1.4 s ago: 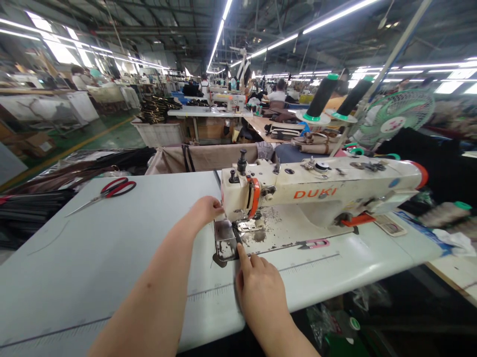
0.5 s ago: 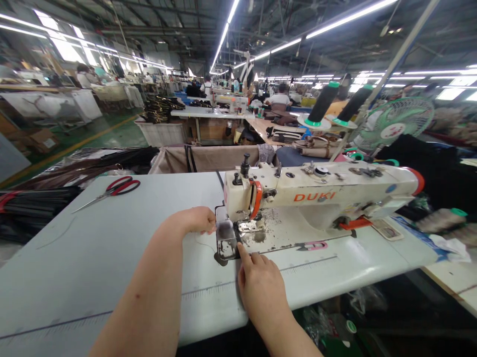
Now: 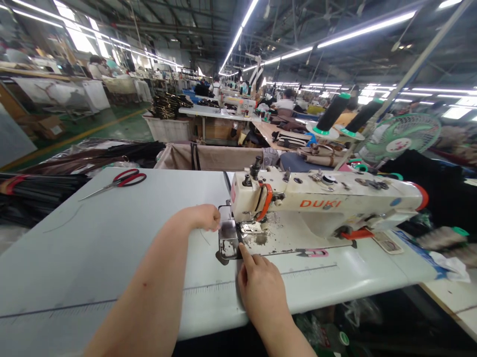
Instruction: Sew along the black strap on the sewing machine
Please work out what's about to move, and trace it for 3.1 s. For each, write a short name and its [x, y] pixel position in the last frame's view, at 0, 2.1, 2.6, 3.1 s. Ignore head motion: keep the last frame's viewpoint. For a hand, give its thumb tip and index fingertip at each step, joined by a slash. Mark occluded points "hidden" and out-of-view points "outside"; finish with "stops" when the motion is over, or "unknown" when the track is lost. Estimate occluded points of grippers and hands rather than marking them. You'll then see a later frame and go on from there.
left hand: [216, 228]/[213, 230] [221, 201]/[227, 204] [214, 200]/[221, 202] unknown

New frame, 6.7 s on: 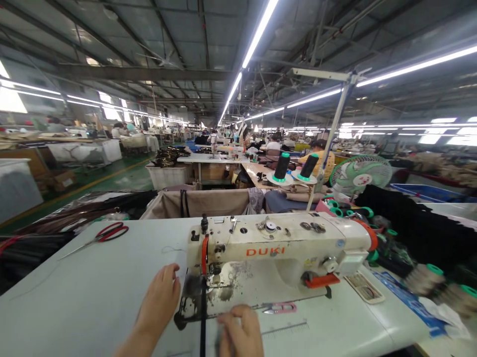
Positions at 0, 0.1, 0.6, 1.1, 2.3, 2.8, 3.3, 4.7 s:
black strap: [203, 307] [203, 307] [203, 307] [203, 307] [203, 307] [203, 307] [203, 307] outside
pink thread snips: [281, 308] [285, 310] [273, 312] [284, 282] [235, 294] [263, 308] [283, 281] [273, 262]
left hand: [173, 280]/[177, 273] [172, 280]/[176, 273] [174, 281]/[177, 275] [176, 288]/[180, 281] [180, 302]/[189, 295] [178, 307]/[189, 298] [182, 305]/[192, 301] [191, 319]/[203, 314]
right hand: [229, 328]/[218, 320] [252, 314]/[245, 304] [279, 316]/[276, 309] [280, 288]/[278, 283] [234, 301]/[231, 297] [275, 326]/[263, 312] [280, 284]/[282, 280] outside

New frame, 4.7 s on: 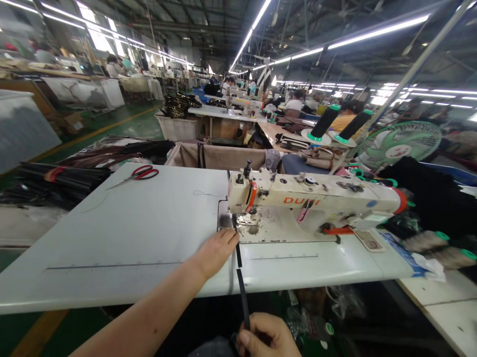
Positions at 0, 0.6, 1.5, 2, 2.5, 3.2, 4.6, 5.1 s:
left hand: [230, 242]/[238, 240] [234, 241]/[237, 235] [234, 240]/[239, 229] [232, 242]/[239, 237] [228, 241]/[238, 238] [233, 242]/[237, 240] [234, 239]/[237, 231] [230, 242]/[238, 238]
right hand: [240, 327]/[240, 340] [242, 276]/[239, 283] [242, 294]/[237, 315] [242, 296]/[235, 316] unknown

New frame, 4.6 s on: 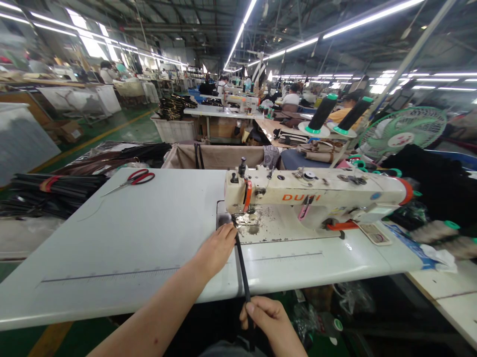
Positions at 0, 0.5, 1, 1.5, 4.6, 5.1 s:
left hand: [234, 240]/[237, 231] [231, 243]/[238, 238] [224, 244]/[240, 237] [232, 242]/[239, 239] [223, 243]/[237, 237] [226, 242]/[239, 236]
right hand: [245, 301]/[240, 321] [242, 313]/[243, 323] unknown

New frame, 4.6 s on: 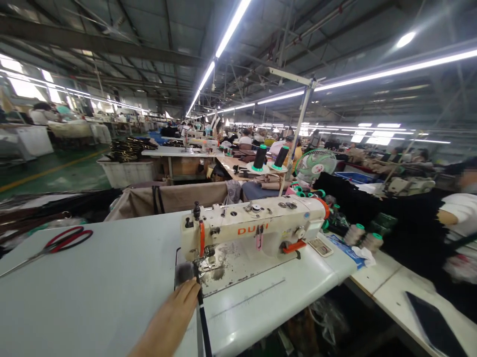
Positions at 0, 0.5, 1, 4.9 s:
left hand: [182, 302]/[201, 288] [186, 300]/[202, 286] [192, 296]/[201, 285] [193, 298]/[201, 288]

